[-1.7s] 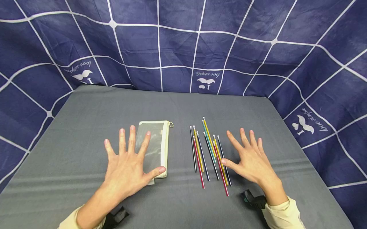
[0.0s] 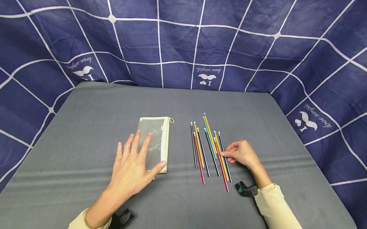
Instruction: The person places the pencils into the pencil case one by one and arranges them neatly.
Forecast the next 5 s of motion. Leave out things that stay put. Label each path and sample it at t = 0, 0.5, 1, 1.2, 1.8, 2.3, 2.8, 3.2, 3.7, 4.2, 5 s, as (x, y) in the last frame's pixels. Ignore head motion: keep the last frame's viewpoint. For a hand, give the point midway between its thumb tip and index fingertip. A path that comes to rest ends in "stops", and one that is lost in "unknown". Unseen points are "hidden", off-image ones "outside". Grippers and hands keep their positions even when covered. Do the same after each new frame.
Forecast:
dark blue pencil: (225, 156) (226, 157) (227, 158) (227, 157) (228, 156) (229, 155) (227, 152) (226, 149) (213, 147) (201, 145) (185, 146)
left hand: (155, 149) (160, 145) (162, 144) (160, 150) (163, 153) (157, 151) (155, 151) (154, 150) (152, 149) stops
right hand: (223, 155) (224, 156) (225, 157) (225, 156) (227, 154) (228, 154) (227, 151) (226, 149) (213, 145) (201, 144) (185, 144)

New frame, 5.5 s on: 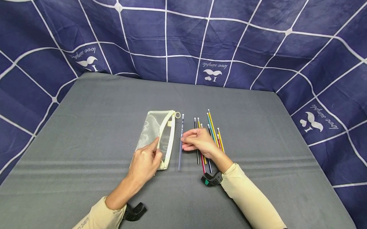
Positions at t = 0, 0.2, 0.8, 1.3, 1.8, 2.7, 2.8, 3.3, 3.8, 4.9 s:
dark blue pencil: (181, 142) (178, 142) (169, 142) (168, 140) (159, 138) (143, 135) stops
right hand: (179, 140) (176, 141) (167, 139) (164, 137) (161, 135) (173, 135) (176, 135) (194, 136) (210, 137) (222, 150)

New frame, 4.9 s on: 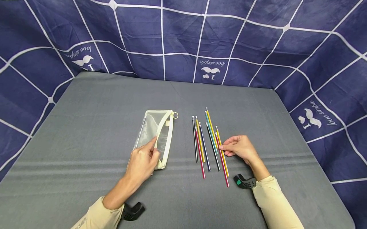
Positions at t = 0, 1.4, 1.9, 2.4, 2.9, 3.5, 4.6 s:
yellow pencil: (222, 151) (228, 153) (229, 152) (229, 149) (225, 146) (217, 142) (202, 139)
right hand: (221, 148) (226, 151) (227, 150) (228, 148) (223, 145) (215, 140) (201, 137)

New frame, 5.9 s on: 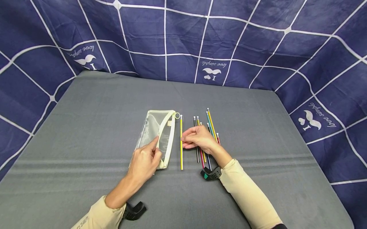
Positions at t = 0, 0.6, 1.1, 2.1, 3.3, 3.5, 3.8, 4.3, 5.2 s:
yellow pencil: (182, 142) (175, 143) (170, 141) hidden hidden hidden hidden hidden hidden
red pencil: (219, 141) (219, 141) (219, 141) (219, 141) (219, 141) (219, 141) (219, 141) (219, 141) (224, 159)
right hand: (179, 140) (172, 142) (166, 138) (160, 132) (185, 138) (192, 139) (205, 141) (220, 144) (222, 156)

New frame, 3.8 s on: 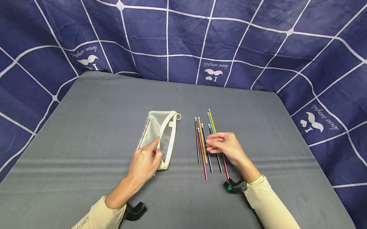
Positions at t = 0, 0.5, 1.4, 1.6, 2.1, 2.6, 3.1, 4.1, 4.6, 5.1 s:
red pencil: (224, 162) (224, 162) (225, 161) (225, 161) (228, 161) (230, 160) (229, 157) (210, 145) (200, 144) (195, 140)
right hand: (206, 142) (221, 146) (223, 157) (224, 158) (226, 159) (228, 157) (228, 154) (209, 142) (199, 141) (193, 138)

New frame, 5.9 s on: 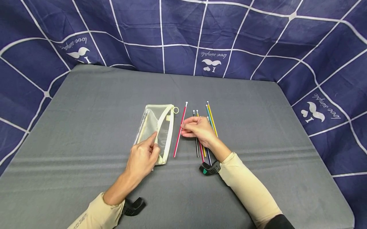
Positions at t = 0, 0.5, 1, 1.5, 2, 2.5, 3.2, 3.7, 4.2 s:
red pencil: (181, 130) (171, 131) (167, 133) (143, 132) stops
right hand: (180, 127) (171, 128) (165, 132) (163, 132) (164, 132) (169, 131) (183, 130) (199, 126) (215, 122)

